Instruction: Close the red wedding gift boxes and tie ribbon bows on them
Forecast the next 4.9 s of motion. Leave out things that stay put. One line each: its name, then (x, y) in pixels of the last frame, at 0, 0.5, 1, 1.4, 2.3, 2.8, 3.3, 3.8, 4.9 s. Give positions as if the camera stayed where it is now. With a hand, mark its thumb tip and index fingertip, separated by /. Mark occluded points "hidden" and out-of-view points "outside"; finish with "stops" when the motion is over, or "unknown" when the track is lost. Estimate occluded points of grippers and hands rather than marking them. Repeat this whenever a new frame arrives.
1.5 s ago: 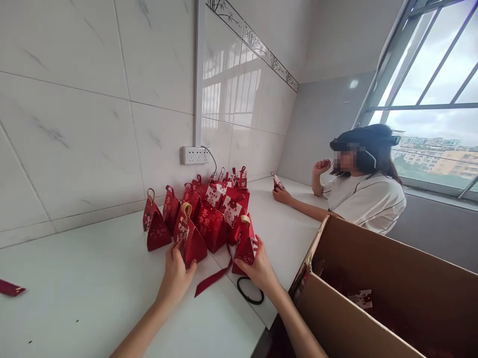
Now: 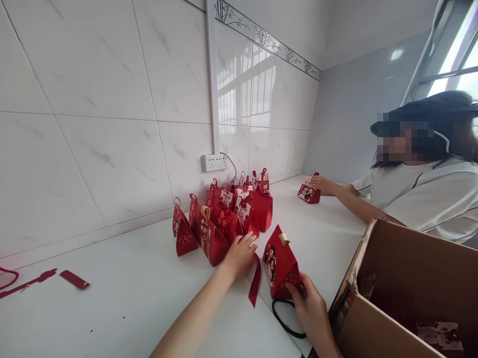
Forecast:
red gift box with gold loop and picture: (213, 242) (206, 229) (203, 223) (194, 231) stops
red gift box with couple picture and gold loop: (280, 265) (279, 266) (278, 266) (246, 253) (241, 245) stops
red floral gift box with red ribbon loop: hidden hidden hidden outside outside (100, 318) (177, 293) (178, 304) (179, 310)
left hand: (250, 255)/(256, 250) (215, 256)/(233, 244) (211, 247)/(224, 235) (169, 289)/(184, 276) outside (79, 309)/(85, 291) (148, 309)/(143, 290) (173, 311)/(167, 293) (162, 308)/(160, 280)
right hand: (287, 280)/(287, 275) (287, 281)/(287, 275) (286, 282)/(286, 277) (258, 263)/(257, 260) (268, 321)/(270, 299) (234, 297)/(231, 289) (188, 292)/(178, 277) (190, 267)/(194, 248) (183, 277)/(184, 283)

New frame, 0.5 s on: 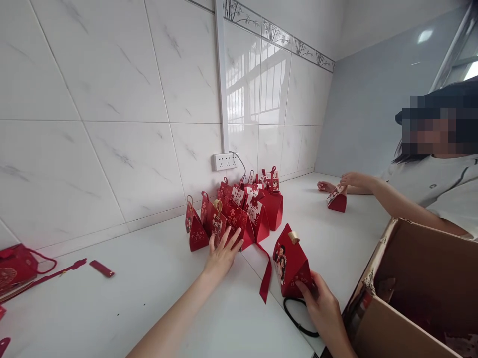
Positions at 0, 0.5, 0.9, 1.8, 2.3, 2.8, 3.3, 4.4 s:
red gift box with gold loop and picture: (218, 226) (215, 220) (207, 227) stops
red gift box with couple picture and gold loop: (291, 264) (290, 264) (258, 250) (253, 242) stops
red floral gift box with red ribbon loop: hidden hidden outside outside (130, 302) (194, 284) (195, 295) (197, 300)
left hand: (227, 252)/(244, 241) (223, 243)/(236, 232) (185, 281)/(199, 270) outside (113, 293)/(117, 278) (169, 297)/(164, 280) (191, 301)/(184, 285) (181, 297)/(178, 272)
right hand: (300, 278)/(299, 273) (299, 279)/(299, 275) (270, 260)/(269, 257) (281, 316)/(283, 295) (248, 291)/(244, 283) (204, 284)/(194, 270) (205, 261)/(208, 244) (199, 269)/(200, 275)

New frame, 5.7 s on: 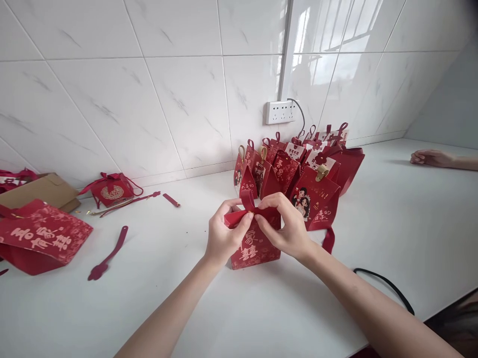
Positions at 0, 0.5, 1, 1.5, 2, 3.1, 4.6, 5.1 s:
left hand: (251, 214)/(247, 206) (248, 208)/(250, 220) (249, 206)/(243, 229) (248, 206)/(243, 228) (248, 207)/(245, 227) (250, 215)/(247, 224) stops
right hand: (261, 216)/(260, 212) (260, 219)/(258, 213) (262, 218)/(252, 217) (263, 216)/(253, 217) (262, 215)/(255, 214) (261, 214)/(262, 211) (282, 206)/(273, 207) (259, 215)/(255, 208)

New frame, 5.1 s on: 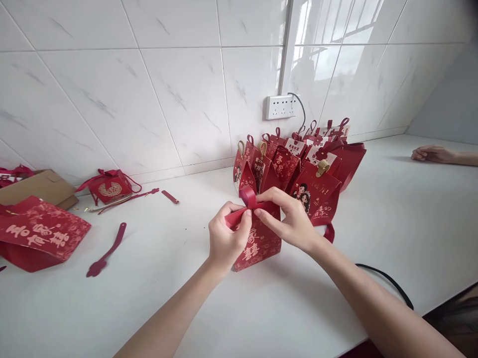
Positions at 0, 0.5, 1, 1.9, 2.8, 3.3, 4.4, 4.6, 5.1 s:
right hand: (258, 211)/(254, 204) (257, 209)/(253, 210) (258, 207)/(255, 212) (257, 207)/(260, 217) (254, 202)/(255, 204) (259, 213)/(251, 202) (257, 204)/(258, 210) (259, 207)/(256, 209) (262, 214)/(254, 206)

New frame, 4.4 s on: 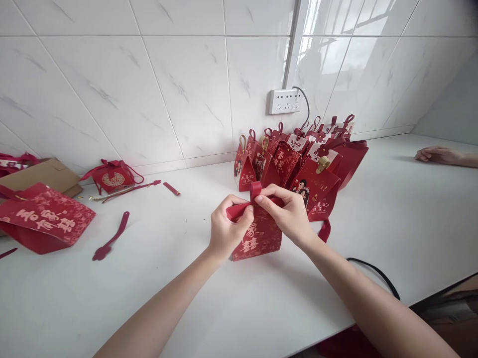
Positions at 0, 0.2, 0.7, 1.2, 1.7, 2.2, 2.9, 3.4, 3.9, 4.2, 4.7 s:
right hand: (255, 197)/(257, 202) (258, 200)/(254, 201) (260, 207)/(253, 199) (258, 205)/(253, 198) (263, 205)/(255, 201) (262, 206)/(254, 201) (262, 206)/(255, 202) (262, 207)/(255, 203) (259, 206)/(254, 202) stops

